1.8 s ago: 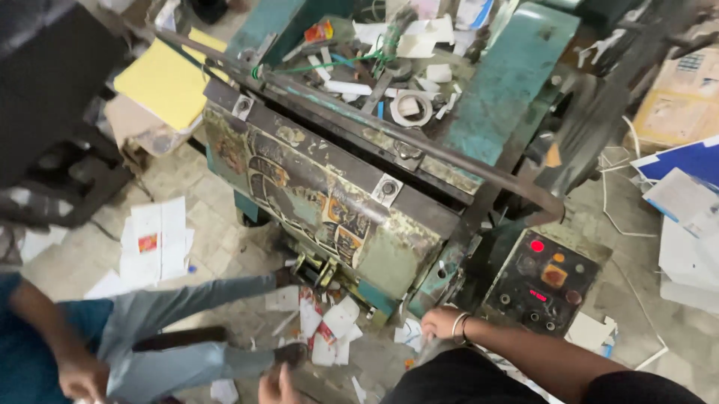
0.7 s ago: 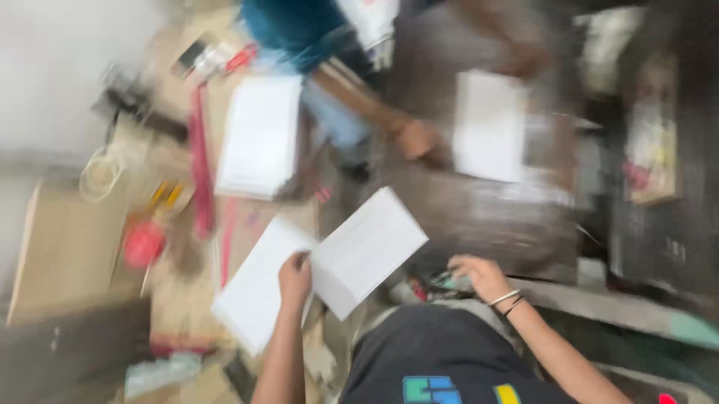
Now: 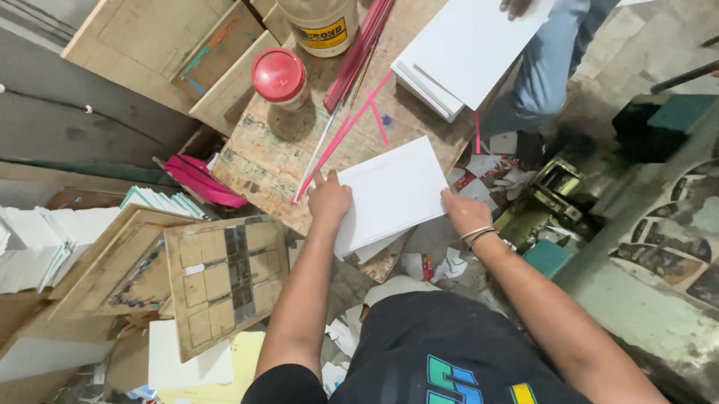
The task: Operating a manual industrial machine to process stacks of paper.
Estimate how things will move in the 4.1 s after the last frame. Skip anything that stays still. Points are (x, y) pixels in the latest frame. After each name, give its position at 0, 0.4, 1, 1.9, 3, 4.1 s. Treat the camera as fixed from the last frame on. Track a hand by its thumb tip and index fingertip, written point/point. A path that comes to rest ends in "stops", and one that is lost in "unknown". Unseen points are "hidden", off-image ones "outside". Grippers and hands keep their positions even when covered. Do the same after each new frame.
white paper sheet: outside outside outside (521, 246) (378, 201) (426, 203)
white paper sheet: (472, 39) (472, 39) (472, 39) (472, 39) hidden (562, 218)
left hand: (346, 188)/(331, 173) (346, 191)/(331, 169) outside (432, 230)/(427, 220) (325, 197)/(311, 185) (560, 225)/(548, 217)
right hand: (451, 208)/(445, 193) (486, 243)/(489, 240) (557, 351)/(557, 352) (574, 274)/(585, 256) (443, 226)/(448, 214) (556, 350)/(572, 364)

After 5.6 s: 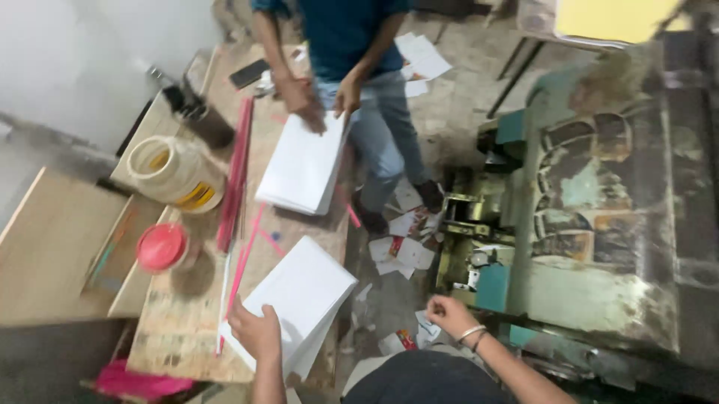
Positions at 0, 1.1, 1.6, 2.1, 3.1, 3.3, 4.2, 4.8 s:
white paper sheet: (294, 301) (326, 275) hidden hidden hidden hidden hidden hidden
white paper sheet: hidden (433, 259) (287, 293) (284, 307) (349, 279) (349, 279) hidden hidden
white paper sheet: (303, 160) (303, 160) hidden hidden (552, 194) (510, 189) (288, 298) (291, 305)
left hand: (272, 305)/(242, 294) (399, 263)/(392, 260) (216, 332)/(211, 322) (239, 330)/(215, 324) (562, 224)/(528, 213) (508, 221)/(489, 220) (217, 337)/(206, 334) (237, 337)/(214, 328)
right hand: (425, 312)/(432, 311) (526, 323)/(527, 324) (384, 301)/(390, 287) (346, 285)/(337, 277) (522, 381)/(521, 385) (533, 381)/(533, 382) (342, 279)/(334, 262) (355, 300)/(356, 286)

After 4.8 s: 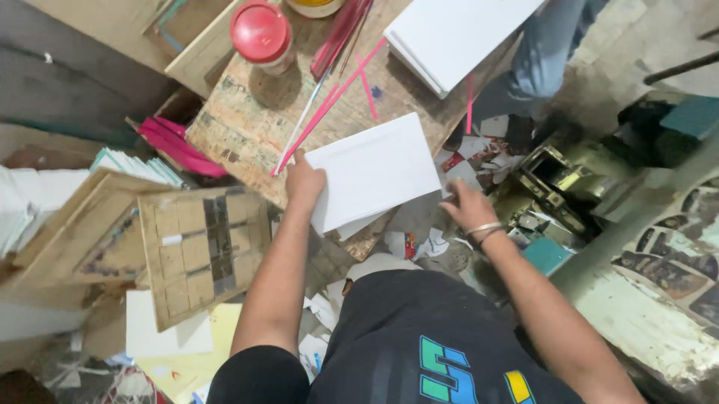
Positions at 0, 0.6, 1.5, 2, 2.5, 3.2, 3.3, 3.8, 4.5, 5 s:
white paper sheet: (371, 171) (388, 169) (388, 169) hidden hidden hidden hidden hidden hidden hidden
white paper sheet: (467, 10) (467, 10) (484, 206) (363, 179) (364, 181) (495, 211) (495, 211) (495, 211) hidden hidden
white paper sheet: (463, 31) (463, 31) (463, 31) (463, 31) (463, 31) (463, 31) (679, 226) (490, 204) (364, 176) (361, 174)
left hand: (317, 173)/(297, 151) (678, 313)/(689, 283) (427, 219)/(428, 207) (309, 172)/(289, 155) (310, 181)/(293, 157) (712, 304)/(706, 275) (678, 266)/(655, 233) (489, 209)/(482, 196) (311, 230)/(293, 217) (318, 246)/(300, 231)
right hand: (445, 205)/(452, 192) (524, 316)/(527, 325) (564, 254)/(578, 239) (427, 194)/(428, 160) (437, 213)/(445, 200) (508, 340)/(507, 339) (516, 348)/(513, 347) (532, 312)/(543, 299) (420, 198)/(425, 176) (426, 227)/(430, 205)

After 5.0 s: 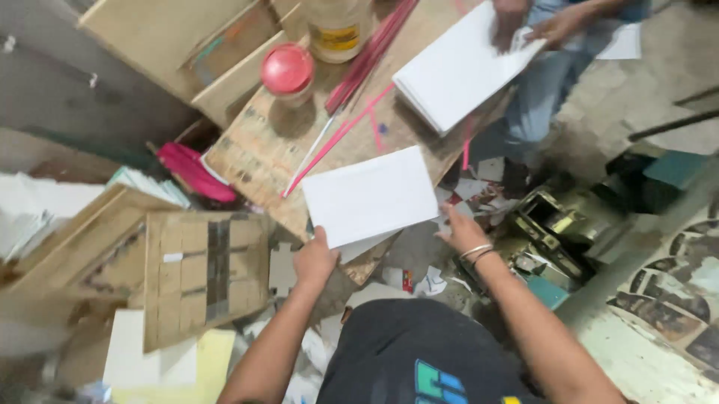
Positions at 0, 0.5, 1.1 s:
left hand: (337, 246)/(320, 231) (656, 312)/(678, 278) (553, 241)/(538, 234)
right hand: (439, 234)/(443, 213) (509, 331)/(506, 338) (532, 377)/(531, 377)

